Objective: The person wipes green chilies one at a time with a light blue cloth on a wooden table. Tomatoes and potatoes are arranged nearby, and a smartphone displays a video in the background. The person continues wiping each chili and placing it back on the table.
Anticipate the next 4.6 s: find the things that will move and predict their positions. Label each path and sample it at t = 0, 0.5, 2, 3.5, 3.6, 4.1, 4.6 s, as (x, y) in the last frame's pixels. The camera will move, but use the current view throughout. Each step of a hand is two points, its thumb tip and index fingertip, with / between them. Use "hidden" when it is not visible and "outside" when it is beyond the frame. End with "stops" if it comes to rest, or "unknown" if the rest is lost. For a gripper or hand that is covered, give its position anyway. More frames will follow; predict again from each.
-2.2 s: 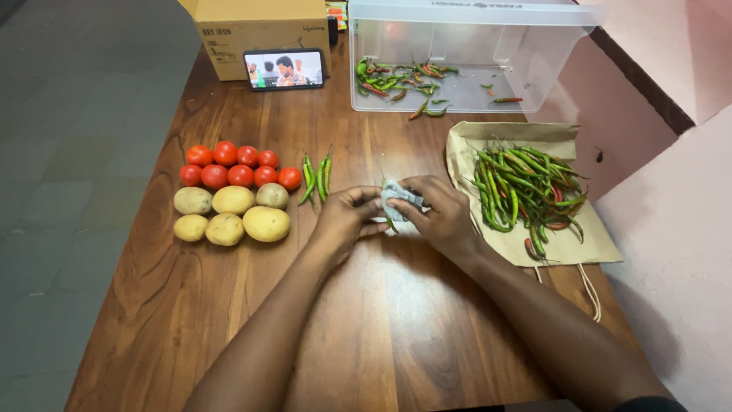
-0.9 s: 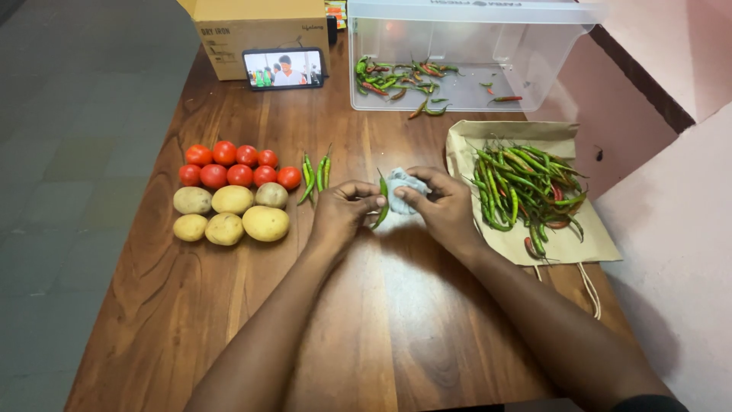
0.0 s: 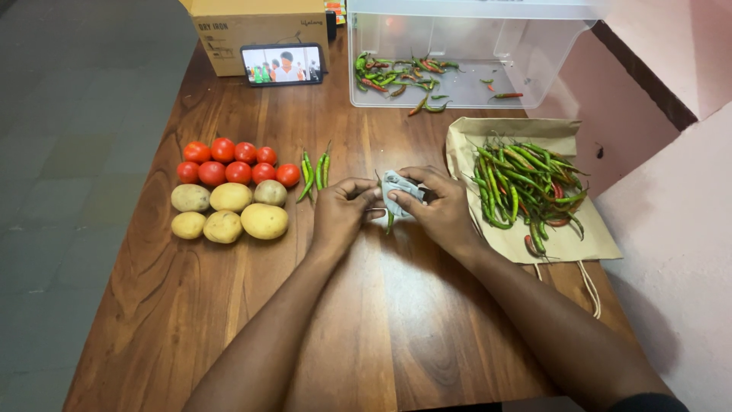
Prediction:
light blue cloth: (398, 192) (394, 199) (380, 207) (393, 198) (389, 202) (378, 204) (380, 214)
curved light green chili: (387, 206) (376, 201) hidden (385, 214) (385, 217) (370, 185) (366, 185)
left hand: (378, 189)/(382, 187) (367, 182)/(371, 179) (366, 183)/(370, 182) (370, 186)/(377, 182) (366, 186)/(373, 179) (360, 181)/(366, 174) (356, 178)/(363, 172)
right hand: (393, 197)/(396, 176) (389, 200)/(394, 181) (385, 221)/(369, 207) (393, 206)/(389, 186) (388, 212)/(383, 194) (386, 220)/(376, 204) (391, 234)/(373, 218)

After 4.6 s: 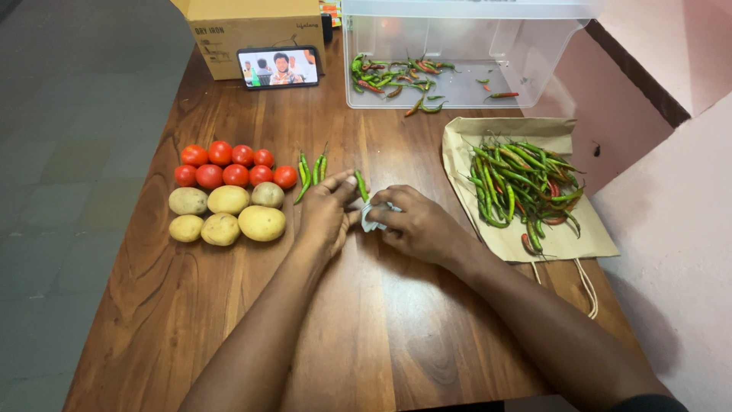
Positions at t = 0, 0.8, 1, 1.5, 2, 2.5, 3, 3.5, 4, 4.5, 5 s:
light blue cloth: (375, 215) (405, 198) (405, 181) (395, 191) (399, 185) (411, 193) (411, 184) (390, 194) (390, 197) (403, 210) (398, 212)
curved light green chili: (361, 187) (355, 187) (365, 191) (382, 201) (369, 197) (376, 205) (372, 203) (370, 201) (375, 199) (378, 204) (384, 208)
left hand: (351, 179)/(359, 173) (346, 176)/(348, 168) (358, 181)/(363, 173) (375, 193)/(377, 178) (363, 185)/(366, 173) (372, 189)/(379, 176) (369, 187)/(374, 176) (367, 184)/(374, 173) (372, 188)/(378, 173) (371, 190)/(377, 178) (373, 193)/(377, 187)
right hand: (386, 234)/(369, 218) (404, 201)/(394, 186) (404, 185)/(405, 166) (394, 193)/(396, 177) (412, 180)/(406, 156) (406, 182)/(399, 151) (413, 183)/(401, 151) (399, 192)/(393, 168) (393, 204)/(391, 173) (394, 201)/(391, 185) (386, 206)/(381, 181)

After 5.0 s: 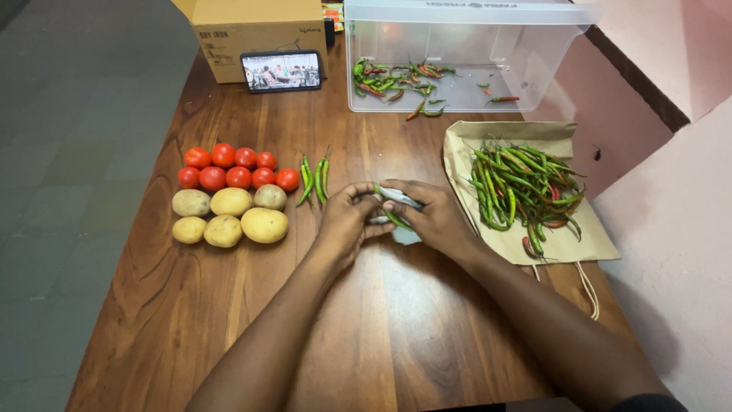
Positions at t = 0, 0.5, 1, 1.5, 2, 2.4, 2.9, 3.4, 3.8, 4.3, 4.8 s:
light blue cloth: (401, 214) (393, 210) (403, 214) (409, 189) (390, 200) (397, 194) (401, 186) (407, 187) (405, 192) (397, 192) (407, 184)
curved light green chili: (387, 209) (373, 201) (377, 202) (379, 206) (377, 204) (380, 208) (380, 209) (359, 210) (372, 202) (365, 197) (358, 211)
left hand: (376, 195)/(380, 189) (366, 183)/(369, 172) (370, 185)/(378, 170) (375, 190)/(380, 183) (373, 189)/(375, 184) (375, 193)/(378, 187) (376, 192)/(380, 185) (361, 189)/(366, 178) (396, 205)/(389, 191) (385, 196)/(382, 194) (362, 186)/(373, 181)
right hand: (389, 208)/(384, 183) (401, 202)/(386, 199) (421, 203)/(397, 205) (409, 187)/(410, 177) (395, 204)/(391, 192) (401, 204)/(395, 189) (401, 207)/(393, 192) (422, 168)/(413, 160) (418, 170)/(412, 160) (416, 181)/(398, 175) (414, 182)/(411, 167)

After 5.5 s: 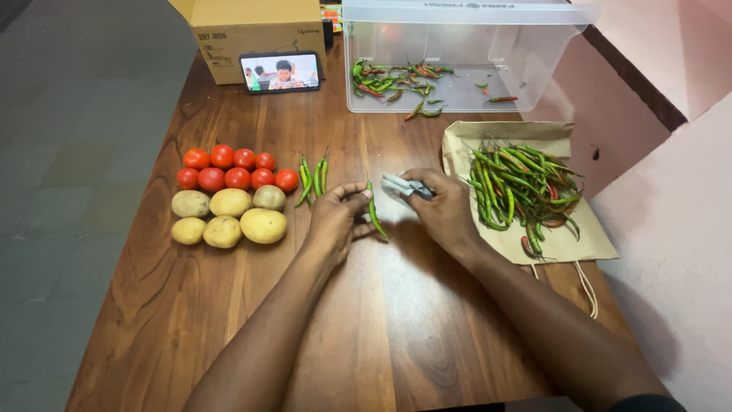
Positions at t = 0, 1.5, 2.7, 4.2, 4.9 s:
light blue cloth: (404, 187) (394, 202) (393, 206) (402, 203) (402, 204)
curved light green chili: (373, 213) (377, 208) (374, 197) hidden hidden
left hand: (368, 194)/(369, 187) (368, 186)/(374, 180) (354, 177)/(357, 176) (348, 153)/(334, 154) (327, 170)/(331, 175)
right hand: (405, 193)/(403, 178) (392, 199)/(388, 184) (386, 207)/(385, 191) (396, 203)/(394, 192) (397, 204)/(395, 192)

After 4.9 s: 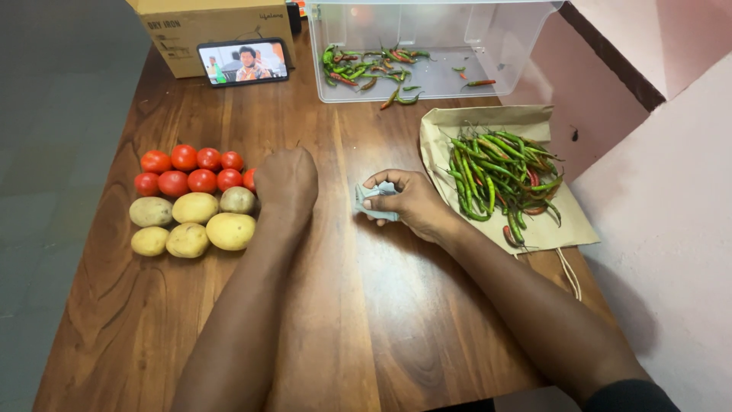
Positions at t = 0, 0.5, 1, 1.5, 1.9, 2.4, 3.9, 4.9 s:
light blue cloth: (374, 201) (373, 201) (373, 201) (374, 201) (374, 201) (371, 199) (378, 195) (368, 179)
curved light green chili: hidden hidden hidden (309, 201) (300, 181) stops
darker green chili: hidden hidden hidden hidden hidden hidden (407, 131) (359, 179)
left hand: (295, 169)/(300, 174) (305, 163)/(306, 172) (306, 160)/(305, 169) (291, 162)/(293, 167) (268, 154)/(274, 158) (332, 148)/(346, 134) (384, 158)/(390, 150) (353, 206)/(357, 176)
right hand: (368, 202)/(366, 189) (367, 202)/(364, 189) (368, 201)/(364, 189) (368, 200)/(364, 188) (368, 200)/(364, 188) (363, 203)/(360, 188) (366, 189)/(365, 188) (366, 183)/(365, 166)

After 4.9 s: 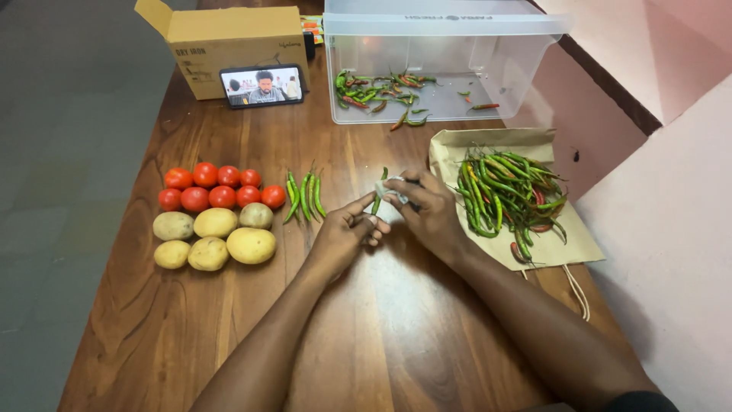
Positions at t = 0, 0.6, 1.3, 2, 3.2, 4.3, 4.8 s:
light blue cloth: (390, 195) (397, 195) (380, 212) (384, 210) (384, 209) (392, 216) (381, 210)
darker green chili: (379, 195) (379, 201) (371, 190) (370, 189) (373, 185) (376, 228) hidden
left hand: (373, 221)/(376, 192) (377, 223)/(377, 201) (380, 225)/(372, 186) (377, 227)/(369, 183) (368, 213)/(374, 197) (365, 208)/(368, 205) (358, 206)/(365, 200)
right hand: (388, 199)/(387, 183) (389, 195)/(397, 166) (380, 214)/(380, 198) (381, 214)/(380, 199) (382, 210)/(382, 195) (396, 202)/(385, 197) (371, 220)/(374, 199)

